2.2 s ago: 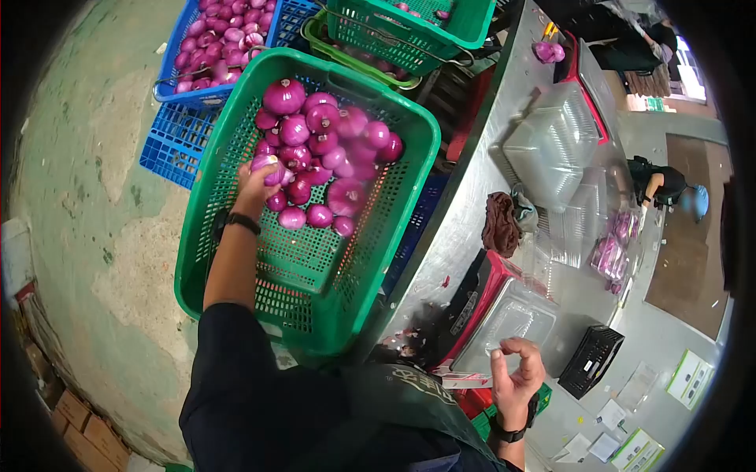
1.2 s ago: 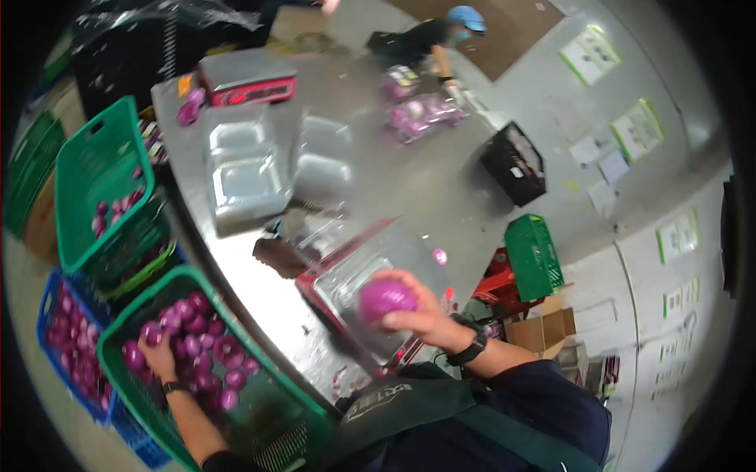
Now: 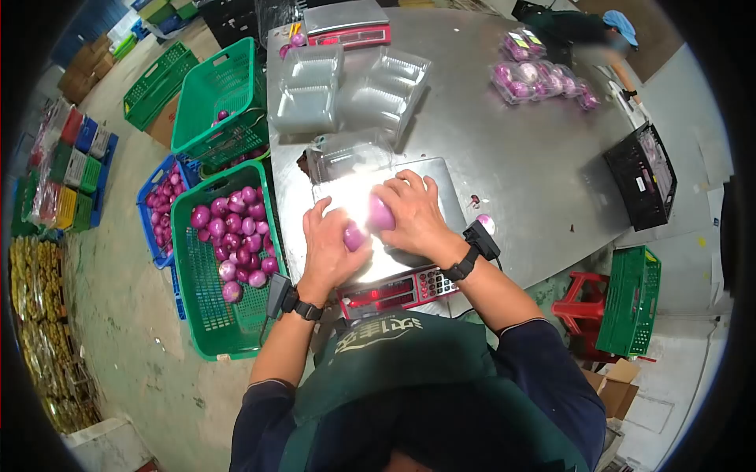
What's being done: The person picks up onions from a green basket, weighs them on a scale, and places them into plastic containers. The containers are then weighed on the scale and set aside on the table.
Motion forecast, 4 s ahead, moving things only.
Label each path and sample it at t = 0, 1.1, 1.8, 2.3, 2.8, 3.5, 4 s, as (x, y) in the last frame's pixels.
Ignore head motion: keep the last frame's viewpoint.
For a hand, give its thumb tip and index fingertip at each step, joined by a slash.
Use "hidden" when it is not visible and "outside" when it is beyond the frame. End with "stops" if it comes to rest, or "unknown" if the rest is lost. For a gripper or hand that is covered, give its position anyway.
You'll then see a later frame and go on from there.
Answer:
clear plastic clamshell container: (364, 195) (372, 230) (423, 210) (478, 140) (491, 92) stops
peeled red onion: (382, 211) (395, 221) (450, 201) (491, 144) (498, 98) stops
peeled red onion: (352, 236) (352, 239) (408, 219) (466, 130) (482, 84) stops
clear plastic clamshell container: hidden hidden hidden hidden (399, 85) (372, 122) (369, 195)
left hand: (366, 242)/(354, 212) (331, 264)/(326, 264) (401, 233)/(394, 213) (392, 230)/(387, 223) (312, 243)/(311, 239) (240, 295)/(241, 293) (215, 296)/(216, 296)
right hand: (384, 225)/(380, 189) (430, 256)/(423, 198) (479, 212)/(481, 194) (509, 135)/(498, 137) (417, 83)/(420, 77) (364, 113)/(366, 110) (357, 197)/(370, 188)

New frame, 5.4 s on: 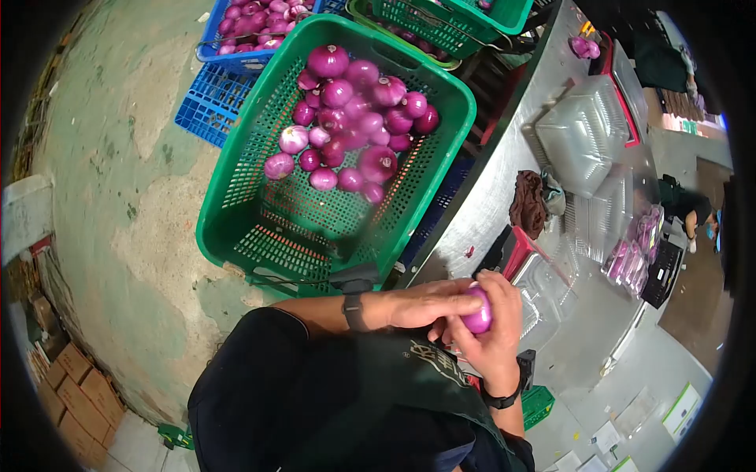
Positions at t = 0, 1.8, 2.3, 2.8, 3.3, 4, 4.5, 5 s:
clear plastic clamshell container: (540, 295) (540, 295) (540, 295) (540, 295) (540, 295) (545, 308) (524, 332) (538, 338)
peeled red onion: (476, 310) (563, 331) (539, 337) (527, 331) (550, 350) (535, 330) (536, 334) (549, 341)
large peeled red onion: (279, 166) (305, 185) (366, 235) (483, 363) (537, 360) (527, 351) (518, 341) (538, 343)
left hand: (478, 296)/(486, 306) (301, 176)/(308, 176) (345, 216)/(381, 197) (473, 404)/(495, 314) (521, 371)/(558, 350) (501, 372)/(500, 354) (493, 354)/(492, 353) (520, 363)/(526, 338)
right hand: (454, 316)/(482, 279) (560, 331)/(575, 318) (545, 352)/(568, 342) (519, 345)/(541, 326) (545, 369)/(571, 362) (577, 318)/(585, 295) (526, 373)/(543, 348) (552, 371)/(555, 350)

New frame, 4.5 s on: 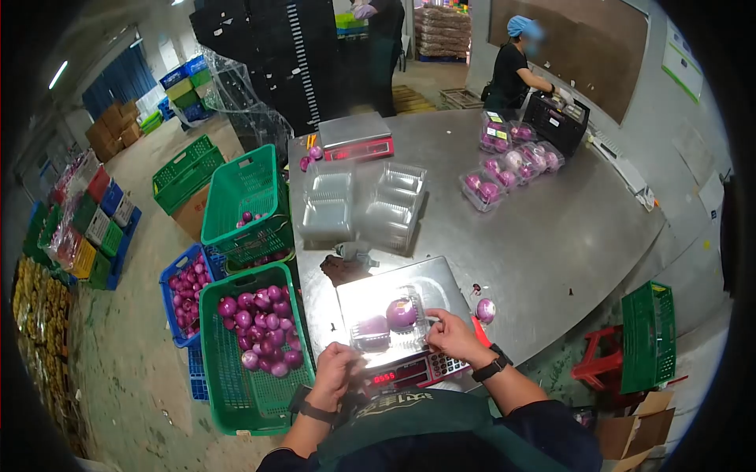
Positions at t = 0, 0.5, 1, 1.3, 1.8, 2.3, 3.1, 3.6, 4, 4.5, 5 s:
clear plastic clamshell container: (387, 322) (419, 312) (478, 283) (471, 235) (454, 203) stops
peeled red onion: (402, 313) (432, 303) (487, 278) (480, 239) (462, 210) stops
large peeled red onion: (372, 330) (403, 315) (463, 276) (460, 228) (448, 194) stops
clear plastic clamshell container: hidden hidden hidden hidden (401, 195) (381, 231) (385, 304) stops
very large peeled red onion: (297, 336) (297, 336) (297, 336) (297, 336) (297, 336) (297, 336) (297, 336) (297, 333) (267, 328) (315, 331) (385, 308)
left hand: (355, 352)/(350, 352) (390, 338)/(382, 324) (430, 326)/(426, 320) (397, 330)/(394, 325) (347, 340)/(346, 336) (300, 376)/(299, 371) (290, 347)/(286, 348) (304, 330)/(287, 331) (249, 323)/(267, 315) (274, 320)/(307, 306) (362, 344)/(351, 328)
right hand: (427, 338)/(426, 311) (462, 310)/(466, 297) (497, 274)/(488, 273) (484, 227)/(478, 236) (428, 206)/(431, 194) (378, 226)/(382, 224) (373, 344)/(375, 328) (359, 327)/(365, 311) (359, 342)/(364, 332) (300, 354)/(312, 298) (375, 329)/(391, 283)

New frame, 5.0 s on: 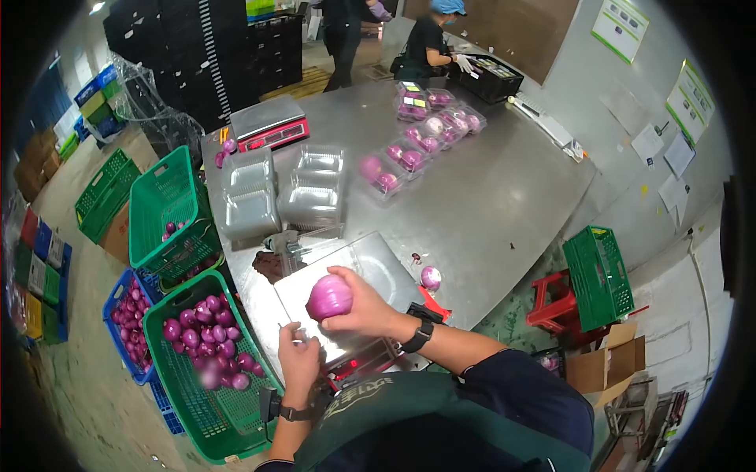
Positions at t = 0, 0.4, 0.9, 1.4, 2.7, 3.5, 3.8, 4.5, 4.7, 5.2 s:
clear plastic clamshell container: (325, 295) (319, 285) (324, 292) (325, 291) (372, 294) (473, 170) (486, 144) stops
very large peeled red onion: (331, 297) (329, 310) (338, 309) (338, 309) (373, 290) (474, 168) (486, 144) stops
clear plastic clamshell container: hidden hidden hidden hidden hidden (334, 174) (334, 174) (308, 218) (317, 207) (328, 298)
left hand: (316, 340)/(300, 325) (312, 344)/(301, 331) (277, 350)/(272, 347) (306, 354)/(306, 347) (355, 321)/(346, 305) (338, 312)/(333, 308) (324, 321)/(319, 316) (233, 398)/(233, 398) (215, 411)/(217, 410) (231, 386)/(234, 389)
right hand: (326, 322)/(331, 270) (335, 332)/(324, 289) (378, 260)/(382, 252) (337, 254)/(342, 237) (416, 280)/(417, 268) (468, 173)/(477, 173) (383, 175)/(383, 168) (306, 216)/(308, 212) (302, 211)/(315, 206) (327, 333)/(329, 321)

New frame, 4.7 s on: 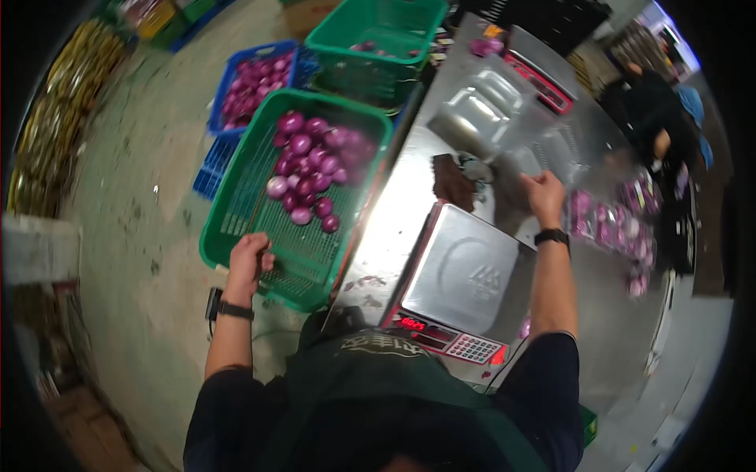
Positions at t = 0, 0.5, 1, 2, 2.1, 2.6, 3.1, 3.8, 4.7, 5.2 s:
clear plastic clamshell container: (529, 183) (469, 264) (479, 251) (479, 251) (479, 251) (479, 251) (479, 251) (479, 251) (467, 288) (467, 281)
peeled red onion: (301, 215) (301, 215) (303, 216) (422, 207) (433, 210) (486, 251) (525, 291) (503, 296) (506, 305) (498, 297)
peeled red onion: hidden (301, 146) (301, 146) (301, 143) (301, 143) (317, 156) (427, 254) (471, 292) (468, 299) (476, 289)
left hand: (263, 238)/(264, 238) (290, 214)/(289, 217) (309, 210)/(304, 209) (310, 141)/(286, 145) (310, 140)/(287, 144) (298, 159)/(319, 134) (418, 297)/(444, 222) (469, 309)/(491, 278) (436, 308)/(436, 298) (443, 295)/(447, 278)
right hand: (524, 176)/(536, 186) (445, 297)/(459, 292) (435, 254)/(447, 238) (412, 211)/(448, 193) (432, 212)/(457, 196) (471, 264)/(513, 233) (504, 300)/(543, 273) (493, 310)/(510, 277) (504, 342)/(525, 304) (501, 336)/(510, 316)

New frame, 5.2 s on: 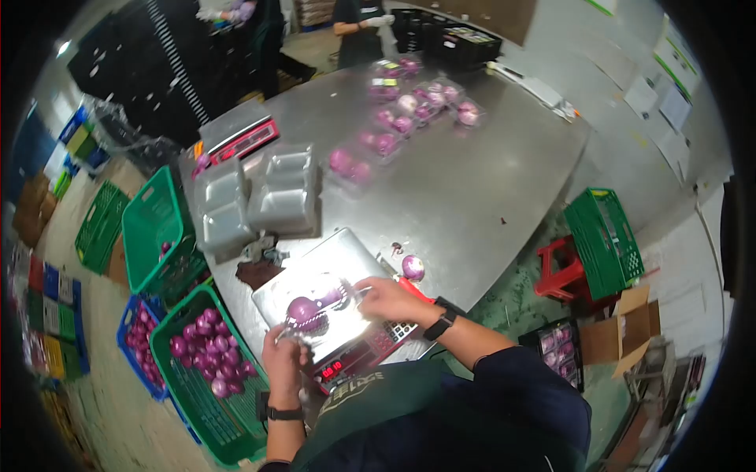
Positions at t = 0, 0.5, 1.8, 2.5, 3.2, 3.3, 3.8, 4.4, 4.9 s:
clear plastic clamshell container: (319, 310) (452, 125) stops
clear plastic clamshell container: hidden (285, 192) (285, 192) (279, 215) (273, 306) stops
peeled red onion: hidden hidden hidden hidden (206, 361) (208, 360) (198, 358) (209, 294) (288, 317)
left hand: (293, 342)/(286, 331) (262, 323)/(266, 319) (252, 361)/(252, 359) (212, 430)/(216, 430) (212, 357)/(202, 364) (216, 356)/(202, 364) (191, 365)/(200, 345) (212, 338)/(211, 338) (203, 318)/(207, 333)
right hand: (361, 311)/(358, 292) (385, 276)/(386, 262) (352, 174)/(354, 166) (272, 220)/(282, 213) (286, 348)/(280, 325) (278, 350)/(273, 323) (214, 364)/(201, 333) (205, 315)/(215, 277) (280, 329)/(296, 307)

